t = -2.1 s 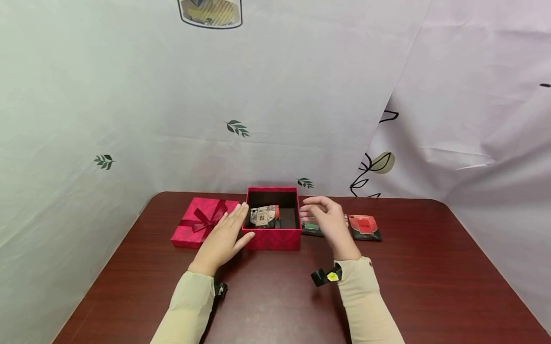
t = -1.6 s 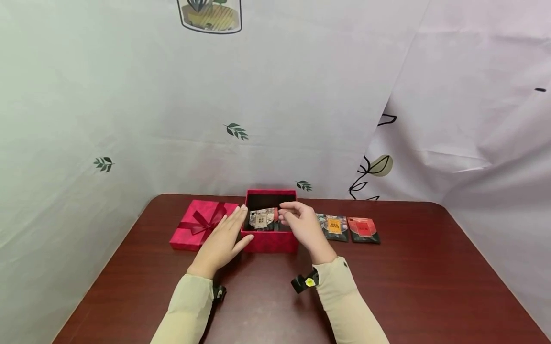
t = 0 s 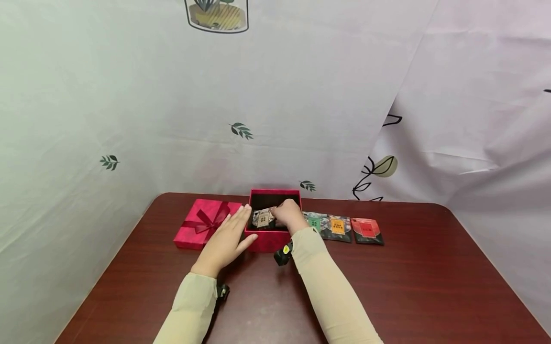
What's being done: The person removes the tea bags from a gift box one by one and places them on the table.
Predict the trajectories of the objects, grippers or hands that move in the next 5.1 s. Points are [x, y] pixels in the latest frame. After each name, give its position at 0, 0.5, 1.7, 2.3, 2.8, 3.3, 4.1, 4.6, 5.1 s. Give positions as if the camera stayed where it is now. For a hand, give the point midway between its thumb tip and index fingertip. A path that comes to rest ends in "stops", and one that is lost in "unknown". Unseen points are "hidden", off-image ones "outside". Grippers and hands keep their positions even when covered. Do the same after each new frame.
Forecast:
beige and black tea bag: [264, 220] [263, 219] [265, 207] [285, 203] [312, 204] [330, 207] [324, 238] [318, 248] [320, 253]
right hand: [268, 214] [268, 218] [270, 203] [295, 203] [325, 204] [343, 206] [334, 238] [327, 250] [327, 257]

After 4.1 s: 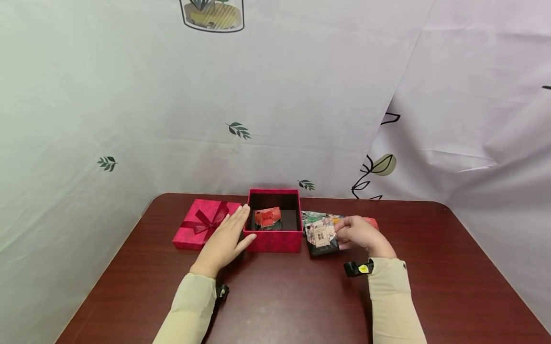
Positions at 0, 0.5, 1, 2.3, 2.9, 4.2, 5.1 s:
beige and black tea bag: [322, 238] [316, 248] [318, 252] [323, 247] stops
right hand: [333, 237] [326, 249] [326, 257] [302, 218] [280, 218] [268, 213] [269, 219]

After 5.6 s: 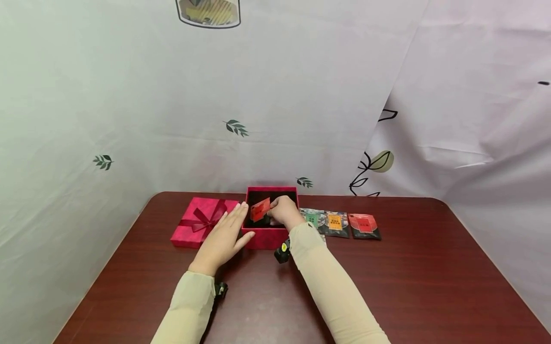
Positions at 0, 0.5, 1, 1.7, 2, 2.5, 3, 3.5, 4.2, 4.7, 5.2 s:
red and black tea bag: [261, 211] [261, 209] [262, 208] [263, 203] [266, 201] [278, 204] [302, 210] [325, 217] [344, 238] [345, 244] [345, 248]
right hand: [264, 212] [265, 209] [264, 205] [267, 199] [271, 196] [288, 202] [314, 211] [337, 218] [354, 236] [353, 243] [354, 247]

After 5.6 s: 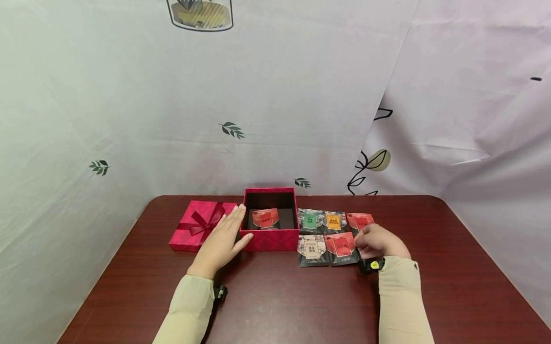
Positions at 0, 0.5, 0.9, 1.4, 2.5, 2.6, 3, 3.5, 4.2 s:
right hand: [355, 247] [353, 240] [335, 224] [309, 211] [262, 202] [262, 203] [264, 210] stops

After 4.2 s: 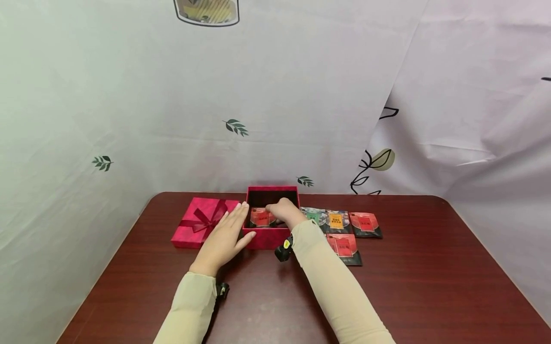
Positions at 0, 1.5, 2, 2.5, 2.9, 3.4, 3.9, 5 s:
red and black tea bag: [263, 217] [262, 208] [264, 203] [271, 202] [283, 202] [300, 205] [318, 216] [367, 235]
right hand: [264, 210] [264, 203] [266, 198] [278, 197] [292, 197] [311, 202] [332, 213] [380, 233]

